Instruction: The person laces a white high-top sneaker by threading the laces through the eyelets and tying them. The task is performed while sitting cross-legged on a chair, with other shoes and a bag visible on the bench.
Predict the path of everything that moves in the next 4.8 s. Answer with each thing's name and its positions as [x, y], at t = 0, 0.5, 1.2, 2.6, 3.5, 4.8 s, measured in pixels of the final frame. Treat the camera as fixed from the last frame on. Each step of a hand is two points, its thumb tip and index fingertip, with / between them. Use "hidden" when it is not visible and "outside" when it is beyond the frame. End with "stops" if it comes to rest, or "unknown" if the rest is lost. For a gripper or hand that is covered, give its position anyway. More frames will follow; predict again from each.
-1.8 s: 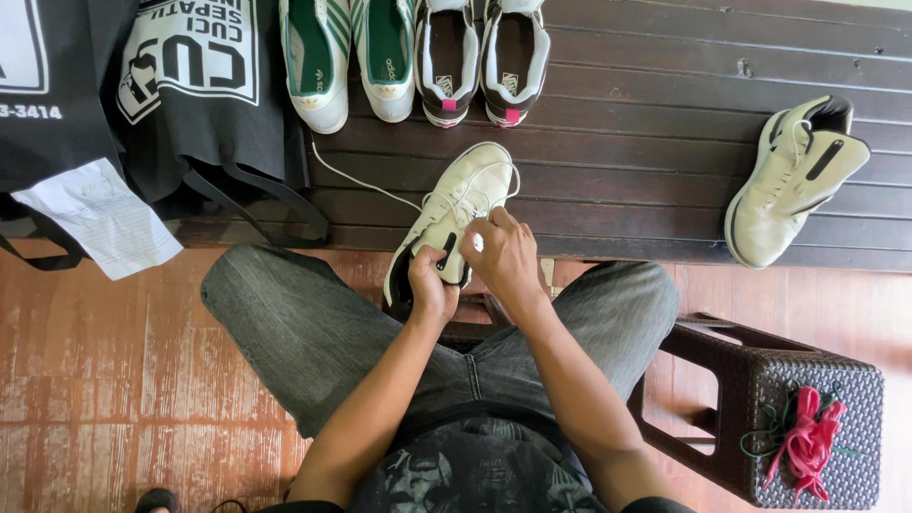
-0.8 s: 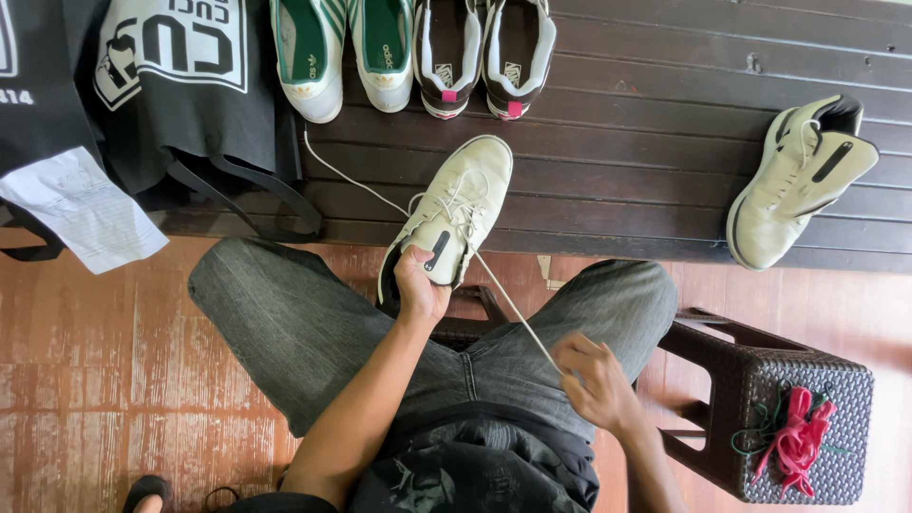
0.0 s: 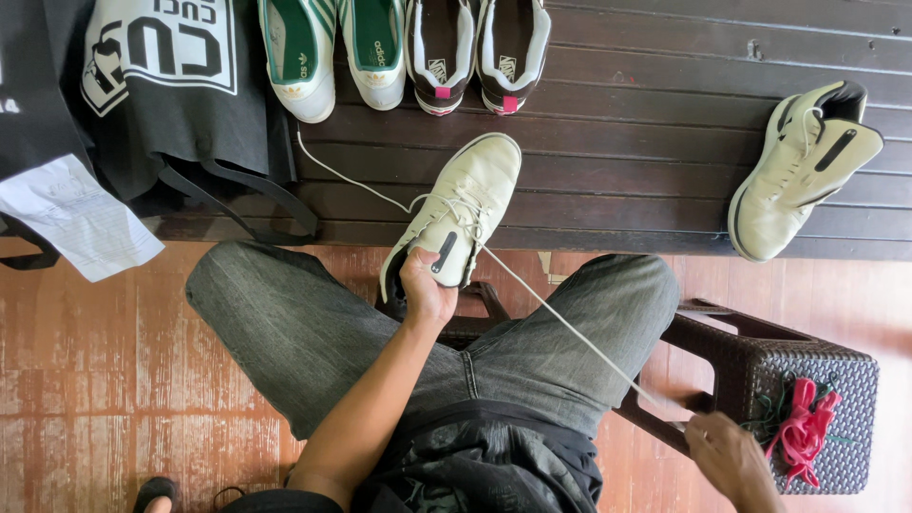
white high-top sneaker: [455, 217] [465, 198] [459, 209] [455, 211] stops
white shoelace: [467, 222] [476, 197] [471, 191] [456, 194] [456, 200] [464, 200]
left hand: [439, 254]/[441, 221] [457, 271]/[456, 243] [439, 203]/[431, 194] [401, 213]/[398, 228] [379, 209]/[381, 223] [416, 210]/[424, 205]
right hand: [691, 424]/[695, 444] [561, 252]/[596, 223] [465, 265]/[491, 242] [463, 248]/[470, 225] [472, 211]/[508, 230] [541, 231]/[533, 223]

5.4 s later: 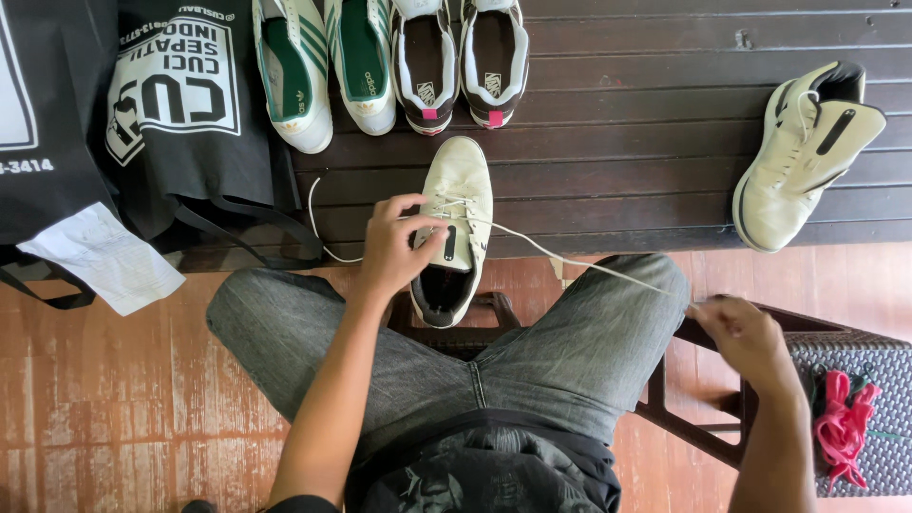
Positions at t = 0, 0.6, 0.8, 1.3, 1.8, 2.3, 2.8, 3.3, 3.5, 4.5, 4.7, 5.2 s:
white shoelace: [467, 215] [460, 199] [460, 201] [456, 201] [459, 200] [456, 202] [462, 204] [452, 218] [439, 223] [443, 213] stops
left hand: [447, 232]/[444, 225] [460, 229]/[457, 227] [457, 229]/[456, 226] [460, 232]/[458, 223] [461, 232]/[458, 223] [463, 231]/[461, 222] [459, 231]/[458, 227] [389, 263]/[384, 268] [310, 326]/[308, 327] [420, 285]/[427, 250] [433, 258]/[437, 251] [426, 258]/[418, 258]
right hand: [704, 310]/[704, 314] [503, 226]/[509, 213] [485, 214]/[489, 204] [472, 207]/[471, 199] [477, 214]/[489, 225] [478, 220]/[487, 221] [458, 230]/[474, 216] [467, 231]/[492, 229] [468, 228]/[495, 228] [462, 274]/[471, 226] [469, 265]/[463, 226] [470, 256]/[468, 255]

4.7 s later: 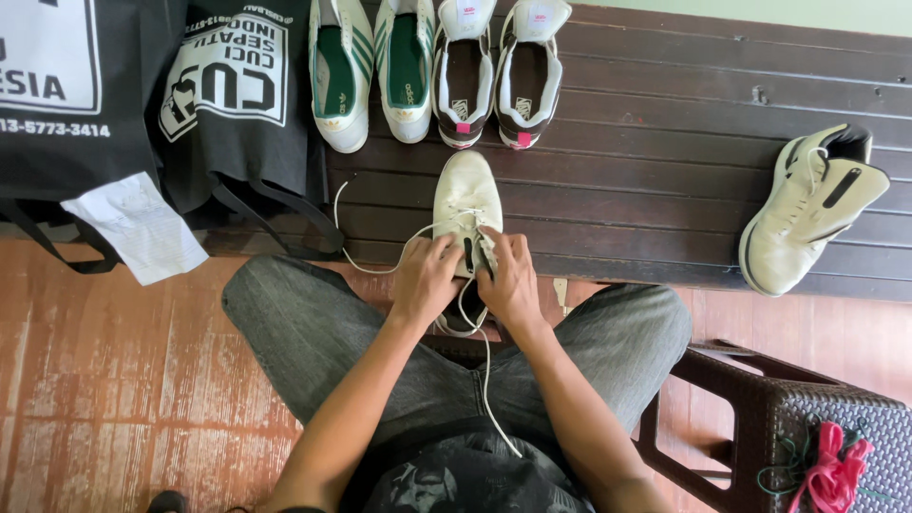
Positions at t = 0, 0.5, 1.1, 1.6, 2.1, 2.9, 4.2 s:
white shoelace: [470, 221] [470, 221] [462, 216] [432, 240] [453, 219] stops
left hand: [451, 263]/[455, 256] [445, 261]/[438, 260] [425, 249]/[418, 226] [397, 251]/[387, 260] [373, 293]/[375, 298] [433, 217]/[426, 211] [448, 220]/[439, 223]
right hand: [485, 273]/[484, 234] [487, 265]/[486, 263] [481, 286]/[489, 271] [415, 243]/[408, 237] [493, 185]/[488, 181] [464, 237]/[463, 234] [451, 238]/[450, 224]

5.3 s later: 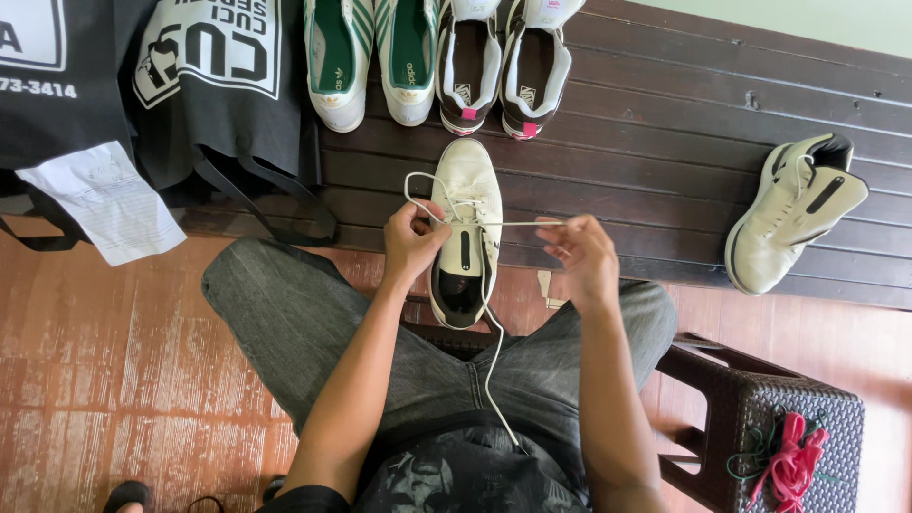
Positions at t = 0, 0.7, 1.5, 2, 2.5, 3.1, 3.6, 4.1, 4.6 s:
white high-top sneaker: [465, 232] [467, 233] [467, 232] [469, 231] [475, 225] [487, 220] stops
white shoelace: [467, 215] [474, 221] [475, 221] [474, 229] [484, 215] [498, 204] [501, 209] [492, 207] [492, 207]
left hand: [444, 234]/[444, 219] [446, 229]/[447, 229] [446, 231]/[447, 218] [454, 265]/[449, 257] [450, 261]/[444, 255] [494, 248]/[488, 235] [496, 255]/[491, 241] [501, 255]/[490, 240] [508, 254]/[494, 241]
right hand: [571, 229]/[567, 232] [728, 241]/[727, 250] [804, 272]/[804, 278] [648, 336]/[649, 315] [638, 243]/[624, 234] [508, 247]/[511, 237] [519, 237]/[521, 234] [511, 231]/[515, 231] [509, 233]/[516, 233]

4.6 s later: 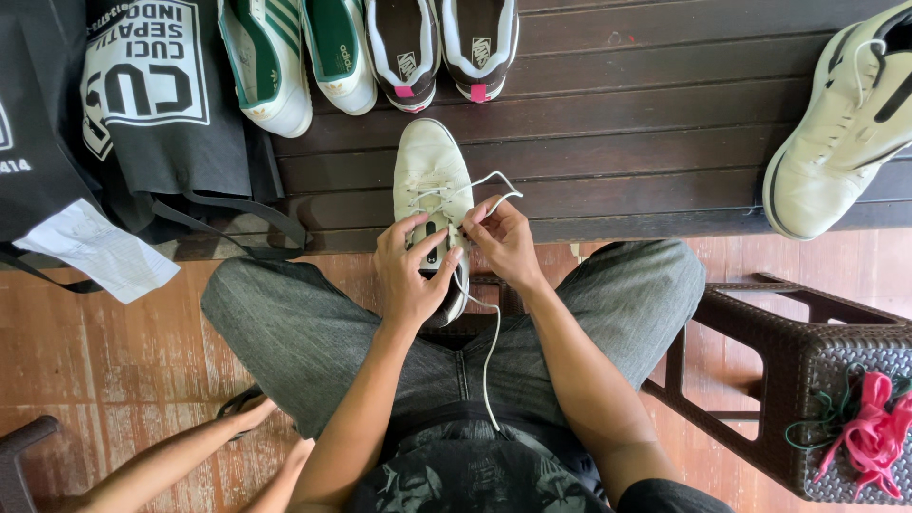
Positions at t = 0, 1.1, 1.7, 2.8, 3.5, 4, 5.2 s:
white high-top sneaker: [432, 218] [436, 221] [434, 222] [430, 231] [422, 234] stops
white shoelace: [442, 197] [446, 205] [446, 205] [432, 226] [381, 251] [416, 226] [399, 247]
left hand: [460, 248]/[448, 235] [473, 259]/[451, 236] [444, 245]/[444, 240] [340, 359]/[345, 360] outside/[313, 512] [431, 335]/[418, 311] [366, 289]/[351, 315]
right hand: [466, 221]/[473, 221] [457, 226]/[462, 228] [464, 227]/[459, 231] [463, 254]/[469, 230] [460, 261]/[448, 223] [453, 262]/[436, 259] [463, 261]/[441, 246]

